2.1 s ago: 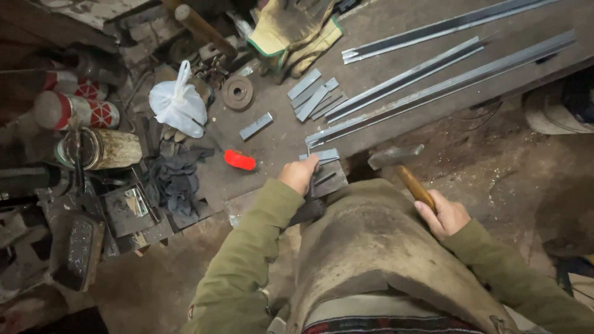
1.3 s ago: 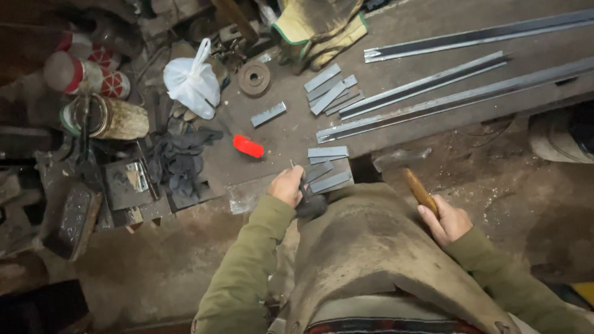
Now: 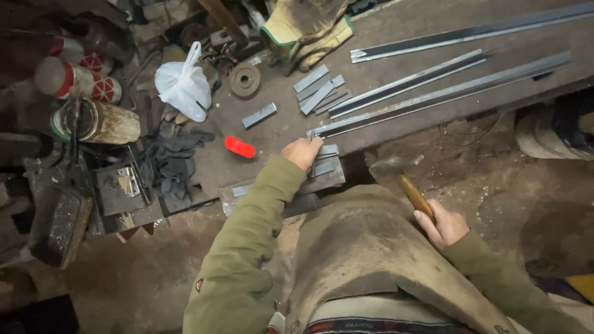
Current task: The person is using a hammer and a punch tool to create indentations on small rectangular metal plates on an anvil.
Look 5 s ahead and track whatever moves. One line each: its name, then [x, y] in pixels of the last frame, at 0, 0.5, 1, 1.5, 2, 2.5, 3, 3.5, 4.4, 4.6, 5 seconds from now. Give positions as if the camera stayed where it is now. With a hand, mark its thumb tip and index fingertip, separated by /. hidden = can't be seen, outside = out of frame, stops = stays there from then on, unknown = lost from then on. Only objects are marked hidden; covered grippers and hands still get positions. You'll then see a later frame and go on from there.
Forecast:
wooden-handled hammer: [409, 187] [405, 187] [406, 185] [402, 182] [387, 198] [333, 228] [322, 241] [319, 237] stops
slim steel punch: [311, 154] [307, 155] [306, 188] [257, 220] [254, 217] [209, 217] [233, 201] [212, 204] [219, 201] stops
small rectangular metal plate: [327, 148] [324, 152] [323, 173] [313, 176] stops
small rectangular metal plate: [328, 155] [324, 155] [295, 182] [267, 207] [267, 203] [253, 205] stops
left hand: [312, 153]/[318, 144] [310, 154]/[309, 148] [312, 185]/[309, 180] [258, 215]/[257, 210] [256, 212]/[252, 210] [224, 208]/[223, 202] [230, 203]/[237, 196] [217, 202]/[221, 200] [221, 199]/[227, 198] stops
right hand: [417, 215]/[422, 208] [414, 214]/[419, 208] [414, 210]/[418, 203] [413, 207]/[417, 202] [397, 222]/[402, 215] [337, 254]/[342, 244] [322, 267]/[329, 258] [319, 263]/[326, 255] stops

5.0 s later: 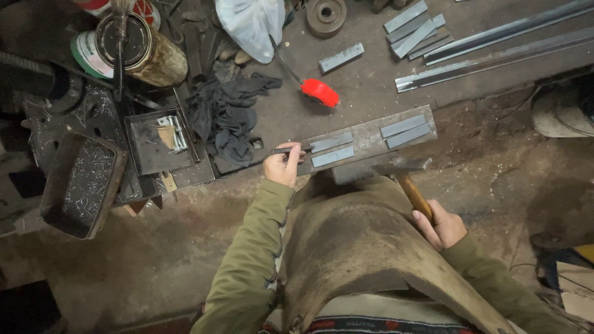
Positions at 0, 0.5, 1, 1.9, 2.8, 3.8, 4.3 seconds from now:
wooden-handled hammer: [411, 189] [406, 186] [340, 166] [436, 152] [426, 178] [420, 177] [379, 150]
slim steel punch: [291, 149] [296, 151] [303, 151] [265, 167] [322, 133] [325, 136] [337, 137]
left hand: [296, 147]/[300, 147] [304, 148]/[302, 146] [312, 155]/[312, 143] [272, 159]/[275, 155] [327, 133]/[329, 132] [333, 135]/[332, 132] [343, 141]/[339, 133]
right hand: [416, 215]/[419, 206] [414, 211]/[419, 201] [368, 189]/[367, 166] [431, 183]/[431, 184] [429, 207]/[432, 199] [426, 205]/[429, 193] [405, 179]/[410, 160]

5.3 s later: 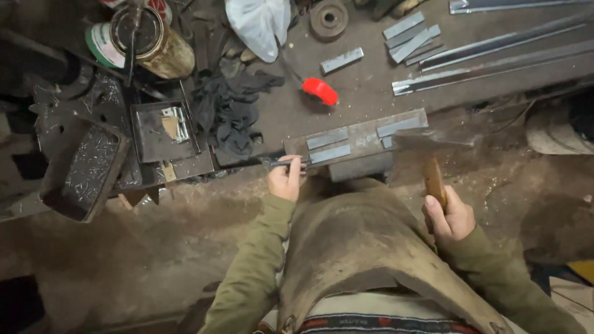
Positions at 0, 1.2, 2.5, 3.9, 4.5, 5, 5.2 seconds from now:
wooden-handled hammer: [432, 173] [391, 185] [431, 183] [403, 175] [395, 160] [476, 182] [478, 185]
slim steel punch: [289, 162] [310, 161] [318, 150] [346, 147] [341, 139] [336, 137] [370, 136]
left hand: [295, 160]/[298, 158] [313, 161]/[309, 157] [321, 149]/[323, 149] [348, 149]/[345, 143] [343, 145]/[341, 139] [340, 137]/[339, 130] [387, 150]/[382, 132]
right hand: [430, 199]/[429, 198] [401, 209]/[405, 192] [430, 209]/[431, 208] [414, 200]/[421, 186] [409, 194]/[420, 184] [469, 205]/[471, 206] [476, 211]/[477, 210]

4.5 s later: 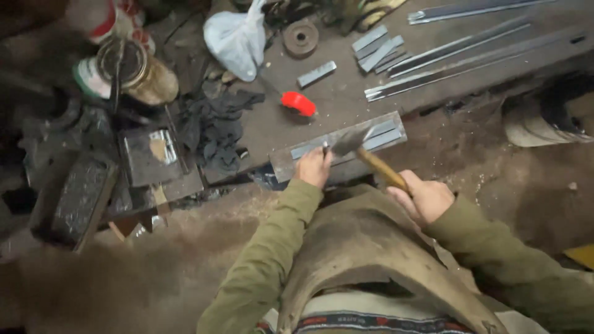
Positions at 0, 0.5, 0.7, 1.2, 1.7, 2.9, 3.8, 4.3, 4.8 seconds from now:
wooden-handled hammer: [376, 164] [457, 176] [459, 179] [479, 174] [473, 172] [465, 161] [502, 138] [462, 178] [456, 178]
slim steel punch: [325, 150] [318, 149] [351, 144] [357, 148] [360, 139] [384, 141] [352, 137] [334, 149] [337, 149]
left hand: [328, 156]/[325, 150] [322, 149]/[320, 142] [369, 156]/[362, 140] [362, 154]/[364, 142] [370, 139]/[367, 138] [387, 142]/[382, 138] [367, 131]/[365, 131] [342, 146]/[342, 148] [343, 146]/[343, 147]
right hand: [394, 195]/[403, 185] [453, 199]/[456, 200] [461, 204]/[463, 203] [485, 200]/[486, 195] [482, 199]/[482, 195] [481, 184]/[485, 171] [500, 162]/[501, 155] [472, 201]/[471, 196] [468, 204]/[468, 197]

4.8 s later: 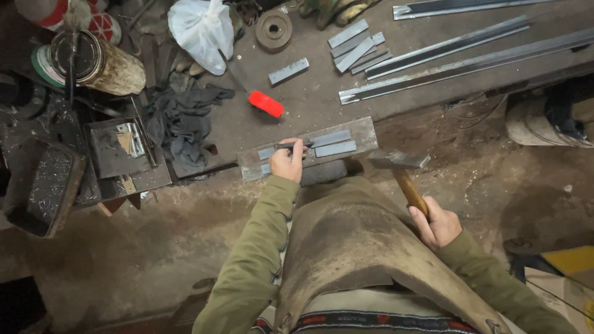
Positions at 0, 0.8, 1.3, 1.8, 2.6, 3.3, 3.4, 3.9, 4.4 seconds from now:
wooden-handled hammer: [406, 184] [355, 160] [350, 152] [444, 177] [430, 194] [427, 195] stops
slim steel punch: [293, 145] [312, 145] [315, 140] [280, 161] [331, 144] [334, 143] stops
left hand: [299, 142]/[301, 143] [318, 146]/[315, 138] [321, 143]/[315, 141] [285, 154]/[290, 153] [339, 144]/[340, 141] [342, 142]/[342, 141] stops
right hand: [413, 211]/[416, 203] [375, 185]/[380, 169] [382, 183]/[382, 169] [437, 201]/[441, 200] [428, 217]/[434, 210] stops

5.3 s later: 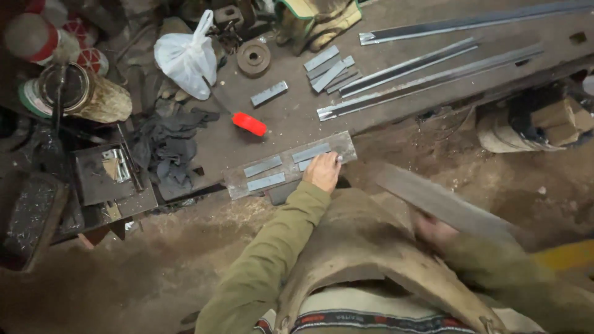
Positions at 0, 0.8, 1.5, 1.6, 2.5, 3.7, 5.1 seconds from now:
wooden-handled hammer: [432, 209] [401, 189] [393, 194] [392, 194] [332, 177] [400, 184] [384, 182]
slim steel punch: [339, 159] [280, 170] [283, 170] [284, 170] [300, 171] [302, 163] [262, 180]
small rectangular metal plate: [263, 166] [263, 166] [263, 166] [263, 166] [263, 166] [263, 166] [274, 178]
small rectangular metal plate: [307, 164] [307, 164] [307, 164] [307, 164] hidden [316, 156] [274, 178]
small rectangular metal plate: [311, 152] [311, 152] [311, 152] [311, 152] [311, 152] [313, 149] [274, 178]
left hand: [339, 165]/[335, 158] [288, 166]/[291, 167] [289, 167]/[292, 168] [290, 167]/[292, 167] [305, 176]/[299, 174] [306, 168]/[305, 158] [260, 189]/[265, 174]
right hand: [395, 202]/[399, 189] [405, 213]/[407, 209] [397, 218]/[401, 210] [397, 218]/[399, 211] [356, 203]/[361, 187] [401, 212]/[405, 205] [388, 210]/[392, 204]

